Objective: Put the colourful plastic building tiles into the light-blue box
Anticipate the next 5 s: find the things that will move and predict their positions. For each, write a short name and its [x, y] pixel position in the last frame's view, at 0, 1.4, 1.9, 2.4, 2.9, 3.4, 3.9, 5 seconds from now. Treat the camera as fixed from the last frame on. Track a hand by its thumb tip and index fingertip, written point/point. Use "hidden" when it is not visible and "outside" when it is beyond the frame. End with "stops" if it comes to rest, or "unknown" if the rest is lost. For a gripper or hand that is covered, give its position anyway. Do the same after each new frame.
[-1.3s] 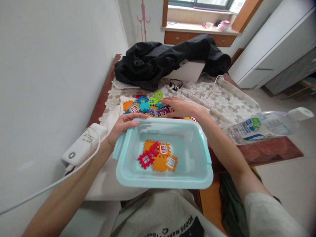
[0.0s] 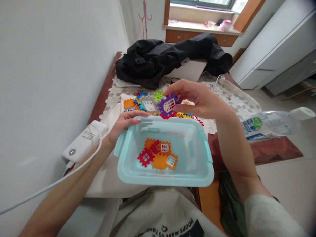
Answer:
bunch of purple and grey window tiles: [167, 105] [152, 155] stops
solid orange tile: hidden [170, 100] [156, 162] stops
bunch of purple, turquoise and grey tiles: hidden [173, 112] [172, 110] [174, 104] [168, 114] [178, 149] stops
right hand: [171, 109]/[162, 97] [174, 96]/[169, 96] [170, 114]/[164, 106] [172, 104]/[169, 104] [167, 110]/[166, 110] [167, 113]/[163, 97] [172, 110]/[167, 109] [163, 117]/[159, 109]

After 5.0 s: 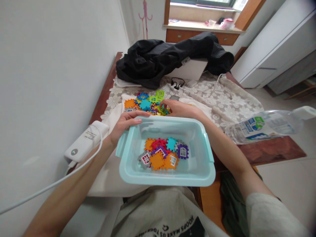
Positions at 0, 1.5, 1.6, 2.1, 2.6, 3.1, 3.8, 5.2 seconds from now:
bunch of lime, yellow and teal tiles: [164, 109] [170, 103] [168, 99] [162, 120] [147, 158] stops
bunch of yellow, purple and turquoise tiles: hidden hidden hidden hidden hidden [163, 111] [165, 114] [156, 146]
right hand: [164, 117]/[160, 109] [169, 105]/[167, 106] [169, 101]/[168, 101] [160, 121]/[154, 118] [159, 120]/[151, 108] [162, 119]/[156, 114] [167, 117]/[154, 98] [159, 119]/[151, 108]

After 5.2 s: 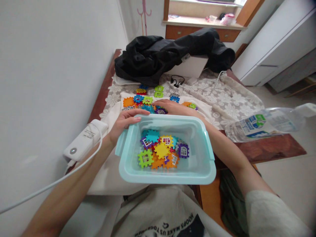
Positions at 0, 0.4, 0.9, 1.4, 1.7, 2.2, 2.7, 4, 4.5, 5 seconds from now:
bunch of purple, lime and yellow tiles: [160, 110] [160, 109] [163, 107] [164, 108] [164, 108] [164, 110] [166, 109] [155, 142] stops
right hand: [159, 117]/[150, 106] [157, 115]/[153, 107] [159, 108]/[157, 104] [160, 114]/[156, 106] [157, 111]/[154, 108] [158, 118]/[152, 107] [161, 118]/[155, 111] [161, 117]/[157, 112] [161, 121]/[155, 113] [163, 117]/[161, 114]

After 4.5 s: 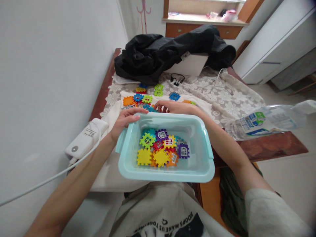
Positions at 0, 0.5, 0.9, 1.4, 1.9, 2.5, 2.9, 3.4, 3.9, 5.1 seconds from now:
bunch of blue, purple and lime tiles: [162, 110] [166, 109] [167, 96] [164, 109] [166, 155] stops
bunch of orange, yellow and purple tiles: hidden hidden hidden hidden [183, 110] [182, 110] [182, 110] [182, 111] [183, 110] [217, 88]
right hand: [161, 120]/[154, 112] [162, 116]/[161, 113] [167, 95]/[167, 88] [168, 100]/[162, 95] [179, 115]/[176, 101] [179, 117]/[176, 108] [180, 119]/[176, 107] [180, 119]/[175, 110] [182, 119]/[176, 111] [220, 77]/[219, 82]

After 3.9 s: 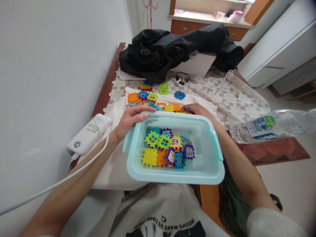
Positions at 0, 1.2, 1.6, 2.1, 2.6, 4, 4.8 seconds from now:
bunch of orange, yellow and purple tiles: [188, 110] [227, 88] [164, 148] stops
bunch of red and turquoise tiles: hidden [194, 113] [194, 113] [189, 111] [189, 112] [229, 106] [165, 141]
right hand: [187, 118]/[181, 110] [236, 77]/[232, 82] [227, 107]/[198, 104] [184, 117]/[182, 115] [185, 120]/[183, 117] [234, 80]/[229, 88] [200, 130]/[196, 117]

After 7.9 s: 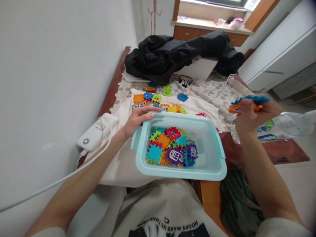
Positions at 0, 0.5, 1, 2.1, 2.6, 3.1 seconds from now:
bunch of blue, orange and red tiles: [248, 105] [162, 149] stops
bunch of orange, yellow and red tiles: hidden hidden hidden hidden [217, 114] [180, 121]
right hand: [243, 100]/[241, 106] [200, 129]/[181, 119] [203, 130]/[199, 119] [202, 122]/[201, 122] [209, 113]/[213, 111] [181, 131]/[176, 113]

